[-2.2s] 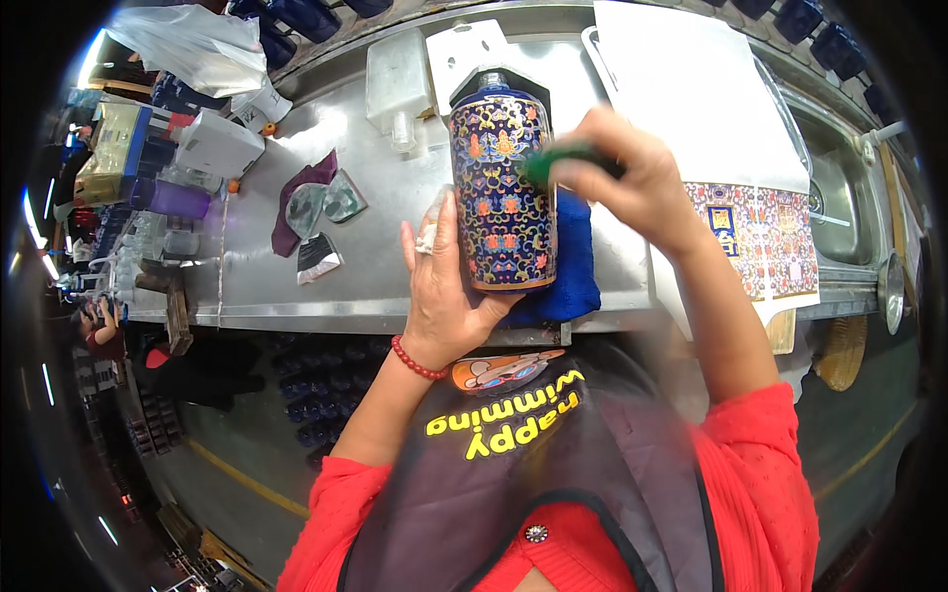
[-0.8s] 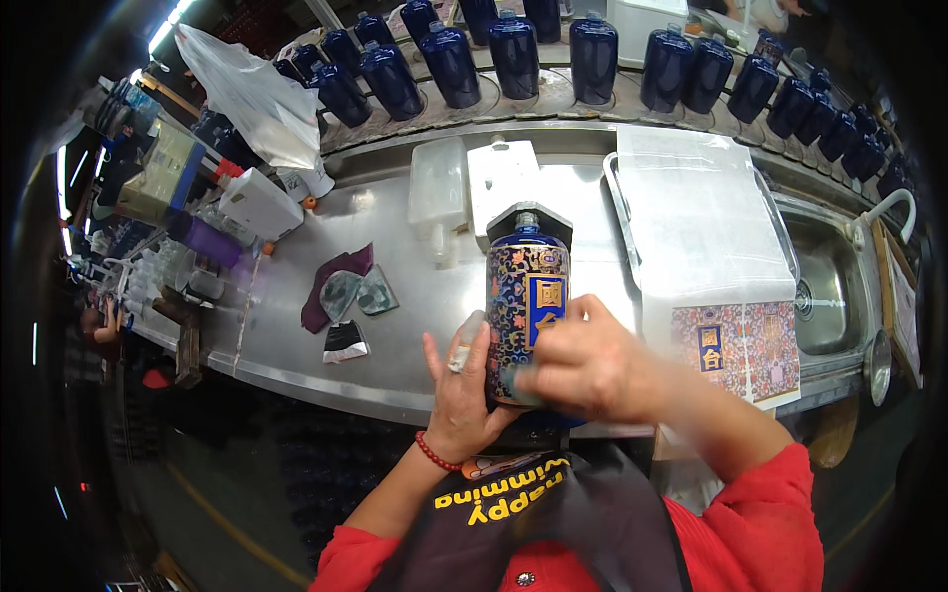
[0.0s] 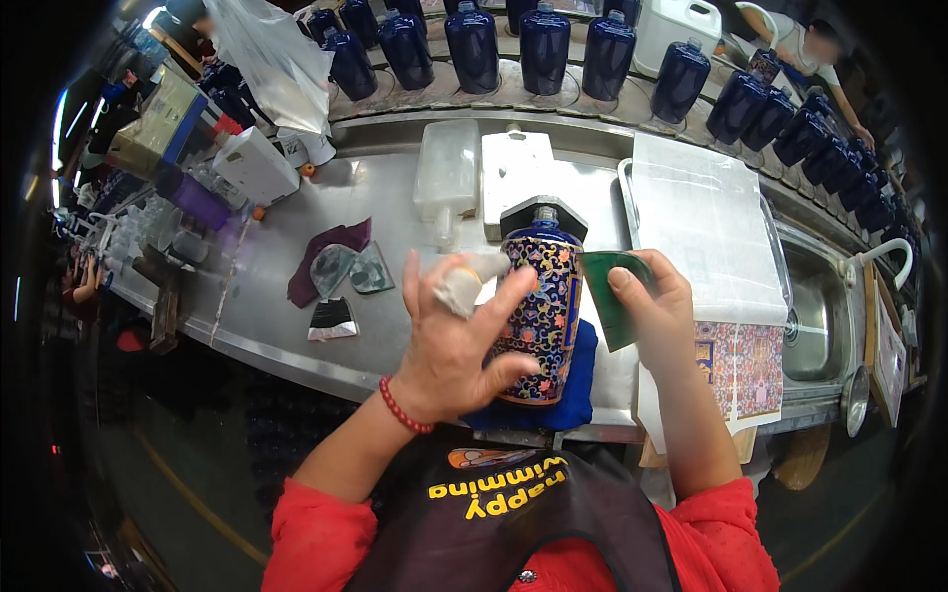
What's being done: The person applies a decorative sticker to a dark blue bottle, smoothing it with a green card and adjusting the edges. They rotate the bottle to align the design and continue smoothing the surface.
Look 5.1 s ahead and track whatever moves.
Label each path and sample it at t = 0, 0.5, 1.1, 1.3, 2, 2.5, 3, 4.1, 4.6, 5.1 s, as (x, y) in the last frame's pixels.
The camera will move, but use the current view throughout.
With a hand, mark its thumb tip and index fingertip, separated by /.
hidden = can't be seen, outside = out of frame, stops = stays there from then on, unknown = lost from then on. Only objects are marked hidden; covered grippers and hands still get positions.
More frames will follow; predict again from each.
green smoothing card: (613, 296) (608, 300) (607, 302) (605, 302) (601, 302) (601, 303) (605, 303) (605, 270) (601, 279) (619, 301)
left hand: (551, 380)/(531, 280) (554, 319)/(533, 242) (550, 325)/(524, 241) (543, 323)/(516, 240) (584, 359)/(543, 242) (555, 334)/(506, 228) (545, 329)/(505, 233) (544, 408)/(559, 343) (539, 409)/(512, 319) (533, 403)/(498, 309)
right hand: (611, 281)/(609, 277) (604, 276)/(604, 274) (610, 275)/(609, 273) (610, 276)/(606, 273) (608, 275)/(604, 274) (606, 275)/(600, 275) (610, 277)/(605, 276) (601, 241)/(596, 238) (599, 248)/(598, 247) (621, 272)/(617, 269)

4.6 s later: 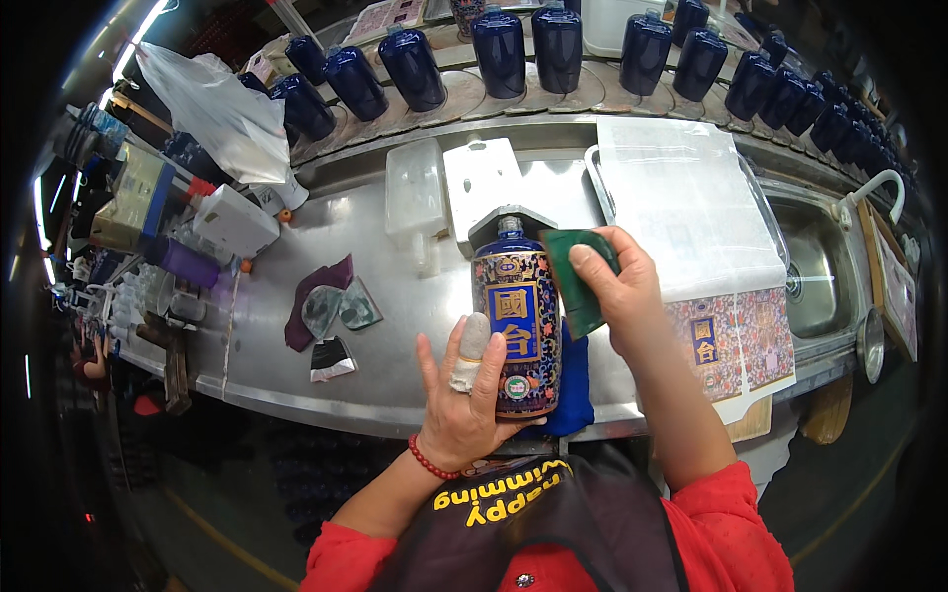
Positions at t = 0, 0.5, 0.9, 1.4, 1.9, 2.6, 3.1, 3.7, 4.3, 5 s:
green smoothing card: (579, 278) (601, 297) (587, 312) (587, 267) (576, 276) (574, 273) (573, 271) (578, 273) (578, 274) (570, 291)
left hand: (540, 417)/(494, 335) (534, 412)/(479, 328) (538, 399)/(480, 269) (536, 350)/(488, 243) (517, 374)/(478, 281) (527, 356)/(494, 272) (529, 355)/(499, 272) (538, 336)/(513, 257) (538, 339)/(504, 251) (536, 397)/(480, 290)
right hand: (570, 248)/(571, 246) (597, 268)/(594, 265) (585, 279)/(583, 275) (570, 257)/(575, 242) (560, 287)/(560, 266) (576, 291)/(537, 251) (564, 296)/(534, 255) (580, 300)/(548, 253) (575, 302)/(543, 255) (587, 313)/(570, 260)

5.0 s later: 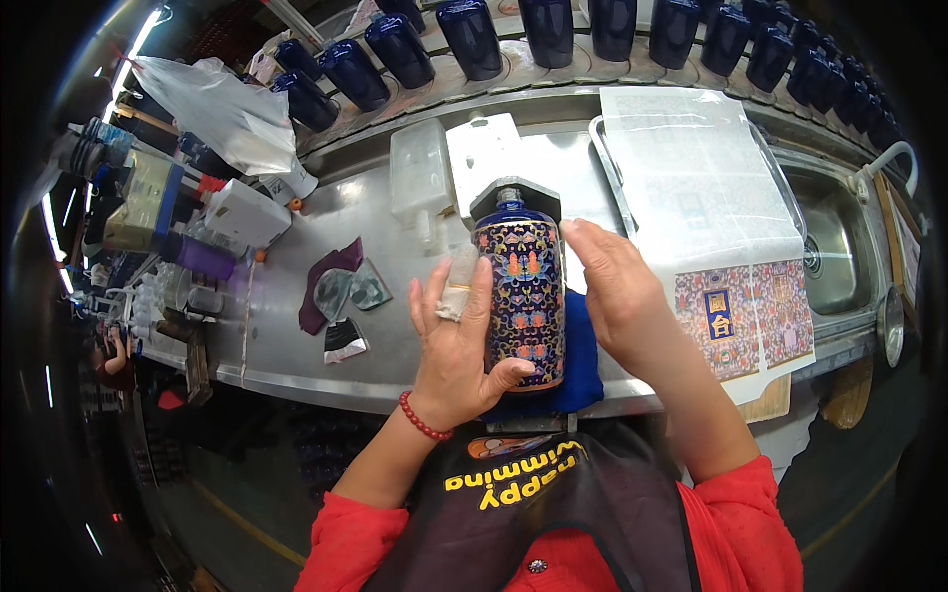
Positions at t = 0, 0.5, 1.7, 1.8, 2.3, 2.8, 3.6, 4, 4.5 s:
green smoothing card: (573, 261) (568, 274) (569, 272) (570, 271) (527, 289) (592, 289) (541, 336) (580, 326) hidden
left hand: (541, 372)/(481, 263) (545, 369)/(501, 262) (542, 357)/(496, 240) (545, 355)/(499, 235) (519, 350)/(465, 231) (546, 383)/(512, 267) (544, 391)/(483, 301) (546, 392)/(497, 312) (532, 379)/(525, 330)
right hand: (593, 284)/(570, 229) (566, 306)/(541, 253) (569, 304)/(538, 251) (570, 304)/(543, 251) (550, 304)/(540, 293) (574, 311)/(579, 294) (556, 331)/(558, 306) (577, 300)/(575, 301) unknown

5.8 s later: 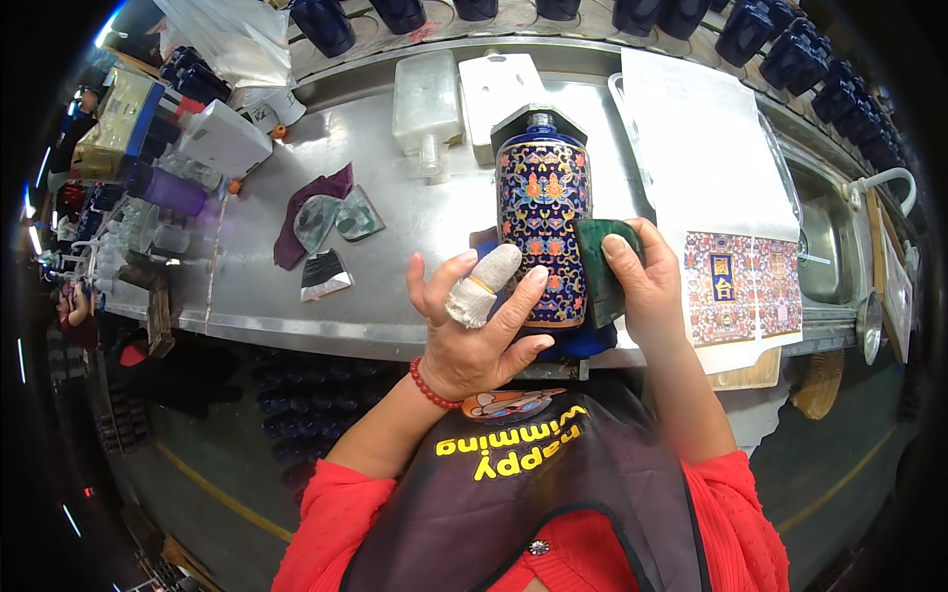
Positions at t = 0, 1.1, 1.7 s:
green smoothing card: (606, 268) (608, 268) (581, 288)
left hand: (553, 343)/(535, 275) (554, 358)/(543, 300) (548, 363)/(549, 328)
right hand: (607, 237)/(599, 240) (607, 239)/(604, 240) (583, 291)/(584, 266)

